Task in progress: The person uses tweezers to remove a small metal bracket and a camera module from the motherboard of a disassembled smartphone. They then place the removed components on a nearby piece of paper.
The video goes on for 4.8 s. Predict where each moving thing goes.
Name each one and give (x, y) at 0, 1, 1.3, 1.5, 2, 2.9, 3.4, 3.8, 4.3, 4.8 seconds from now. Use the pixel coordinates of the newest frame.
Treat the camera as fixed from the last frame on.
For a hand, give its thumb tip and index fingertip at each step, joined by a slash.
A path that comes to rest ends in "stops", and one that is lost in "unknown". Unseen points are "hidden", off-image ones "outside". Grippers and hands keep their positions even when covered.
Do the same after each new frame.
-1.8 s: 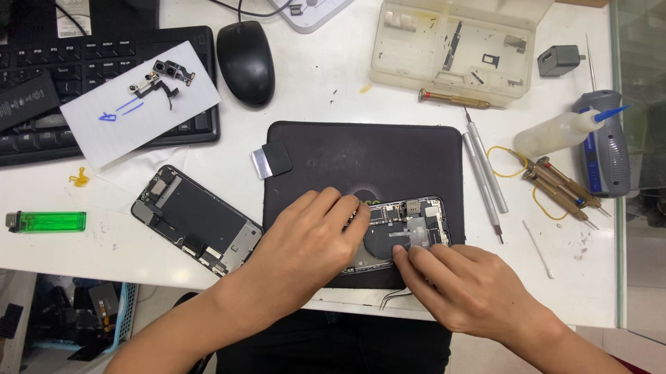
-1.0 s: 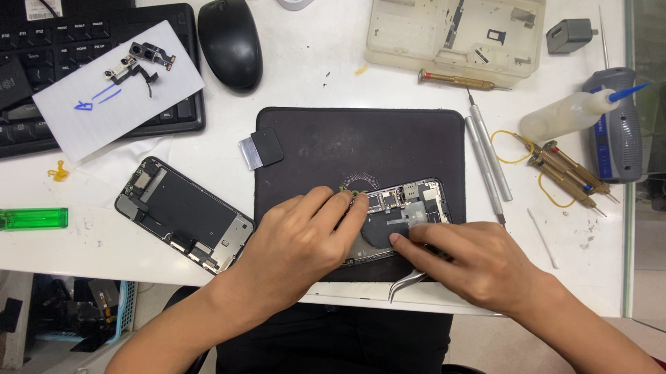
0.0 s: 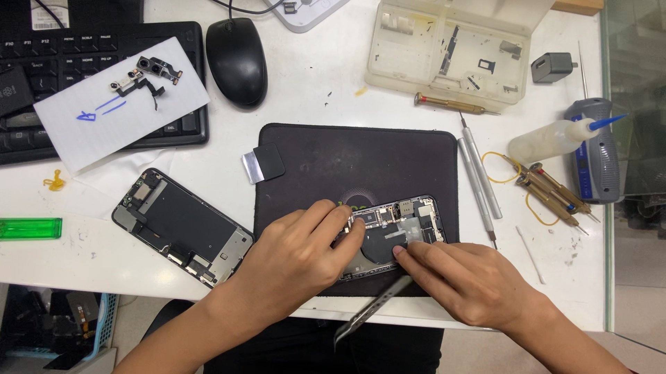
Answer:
opened smartphone body with motherboard: (373, 241) (380, 255) (380, 256) (384, 249) (382, 248) (385, 248) (384, 247) (389, 247) stops
curved metal tweezers: (375, 306) hidden hidden hidden (309, 350) hidden hidden hidden (492, 294) (532, 278)
left hand: (340, 239)/(353, 221) (374, 286)/(373, 254) (374, 309)/(377, 266) (372, 302)/(381, 259) (361, 292)/(401, 257) (379, 295)/(408, 247) (383, 294)/(401, 257) (384, 295)/(399, 258) (390, 263)/(399, 226) (382, 249)/(394, 227)
right hand: (419, 273)/(402, 246) (414, 288)/(407, 261) (410, 300)/(408, 271) (417, 324)/(413, 304) (336, 342)/(330, 320) (324, 330)/(317, 305) (329, 320)/(324, 297) outside/(345, 359) (503, 294)/(486, 280) (531, 282)/(507, 260)

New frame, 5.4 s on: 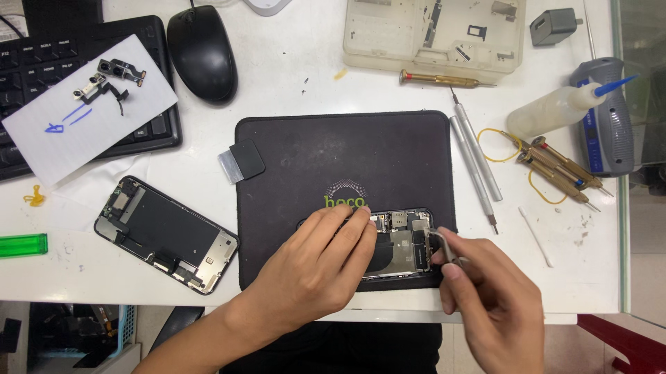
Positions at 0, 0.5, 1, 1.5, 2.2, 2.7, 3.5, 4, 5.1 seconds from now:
opened smartphone body with motherboard: (364, 246) (364, 245) (363, 247) (363, 248) (365, 254) (357, 257) stops
curved metal tweezers: (454, 261) (419, 258) (412, 258) (416, 260) (492, 236) stops
left hand: (360, 245)/(366, 222) (363, 244)/(369, 220) (358, 245)/(367, 222) (358, 248)/(366, 224) (357, 263)/(371, 237) (358, 259)/(369, 233) (356, 258)/(365, 233) stops
right hand: (447, 271)/(445, 230) (417, 267)/(421, 244) (410, 260)/(416, 243) (414, 264)/(421, 245) (481, 233)/(493, 212) (396, 266)/(391, 241) (397, 257)/(385, 236) (396, 259)/(389, 238) (395, 262)/(388, 241)

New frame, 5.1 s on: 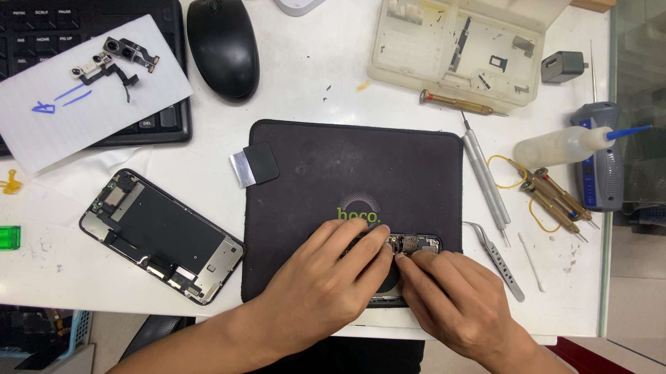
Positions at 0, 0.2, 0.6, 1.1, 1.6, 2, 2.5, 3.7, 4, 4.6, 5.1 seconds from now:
opened smartphone body with motherboard: (373, 270) (371, 269) (375, 267) (386, 266) (381, 262) (382, 263) (392, 264) (383, 266) (378, 266) (372, 269) (370, 269)
curved metal tweezers: (497, 261) (497, 261) (497, 261) (497, 261) (497, 261) (497, 261) (497, 261) (466, 311) (455, 305) (442, 314) (450, 310)
left hand: (376, 268)/(383, 246) (377, 268)/(384, 246) (375, 276)/(391, 248) (370, 262)/(406, 250) (384, 269)/(399, 250) (383, 271)/(403, 254) (385, 306)/(411, 253) (380, 312)/(389, 234) (378, 310)/(388, 236) (375, 313)/(380, 239) (372, 313)/(378, 240)
right hand: (406, 275)/(404, 255) (407, 275)/(404, 257) (456, 267)/(457, 251) (437, 286)/(447, 261) (412, 305)/(432, 255) (414, 305)/(435, 255) (465, 273)/(488, 238) (446, 307)/(448, 282) (437, 304)/(439, 277) (423, 310)/(425, 289) (430, 301)/(430, 279)

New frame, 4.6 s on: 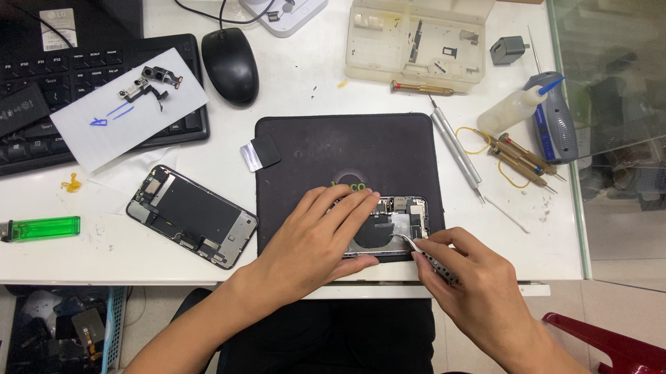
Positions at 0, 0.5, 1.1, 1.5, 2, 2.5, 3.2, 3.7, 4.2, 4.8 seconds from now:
curved metal tweezers: (435, 264) (441, 259) (408, 271) (396, 269) (396, 276) (397, 276) (395, 267) (395, 268) (404, 267) (412, 262)
left hand: (375, 266)/(371, 198) (372, 267)/(369, 199) (366, 266)/(362, 198) (363, 263)/(363, 198) (362, 265)/(364, 200) (362, 265)/(365, 201) (363, 268)/(365, 209) (364, 266)/(365, 207) (366, 269)/(367, 222) (358, 239)/(359, 225)
right hand: (417, 262)/(417, 244) (423, 253)/(420, 234) (396, 277)/(386, 248) (409, 280)/(379, 251) (410, 281)/(378, 252) (397, 281)/(378, 251) (395, 275)/(389, 248) (399, 280)/(389, 252) (400, 275)/(391, 247) (413, 272)/(408, 244)

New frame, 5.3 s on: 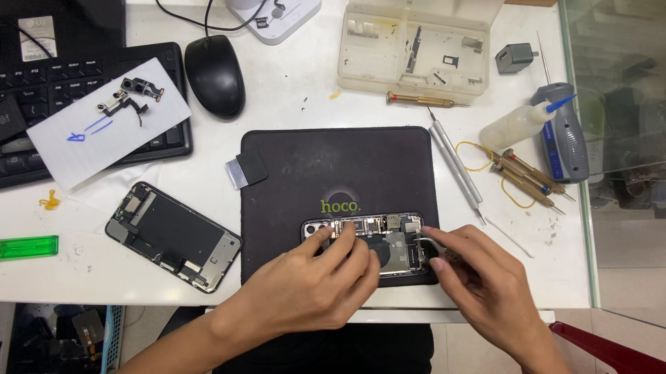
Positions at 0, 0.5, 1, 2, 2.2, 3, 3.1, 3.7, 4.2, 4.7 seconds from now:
curved metal tweezers: (450, 255) (425, 259) (420, 264) (422, 260) (419, 261) (414, 263) (420, 271) (372, 305) (381, 301) (376, 288)
left hand: (356, 280)/(363, 254) (362, 279)/(368, 253) (359, 278)/(364, 256) (340, 291)/(344, 262) (343, 286)/(337, 258) (322, 239)/(330, 224) (323, 238)/(335, 218) (322, 246)/(342, 218) (313, 253)/(328, 242) (318, 247)/(330, 236)
right hand: (433, 265)/(424, 233) (419, 263)/(411, 235) (414, 268)/(400, 237) (417, 268)/(404, 236) (412, 267)/(401, 239) (411, 273)/(401, 238) (420, 273)/(409, 238) (373, 315)/(368, 289) (382, 306)/(380, 279) (371, 294)/(372, 267)

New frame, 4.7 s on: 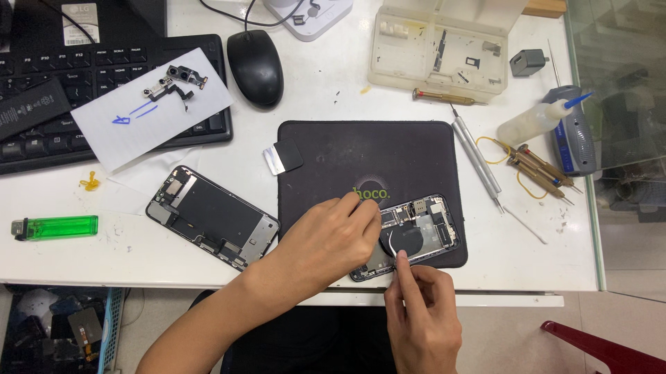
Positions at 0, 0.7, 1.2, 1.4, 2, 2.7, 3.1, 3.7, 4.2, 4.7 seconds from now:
curved metal tweezers: (402, 272) (399, 289) (488, 267) (482, 251) (446, 284) (443, 278) (457, 255) (442, 242) (438, 238) (435, 239)
left hand: (349, 231)/(360, 221) (372, 254)/(374, 241) (402, 295)/(394, 242) (394, 284)/(385, 239) (388, 286)/(374, 240) (396, 279)/(394, 223) (383, 283)/(389, 229) (394, 283)/(395, 230) (389, 284)/(398, 219) (388, 285)/(403, 229)
right hand: (395, 278)/(399, 251) (388, 289)/(392, 257) (488, 280)/(491, 254) (466, 243)/(462, 219) (427, 269)/(419, 243) (429, 274)/(420, 240) (443, 255)/(432, 218) (432, 249)/(419, 215) (428, 248)/(418, 211) (426, 246)/(417, 210)

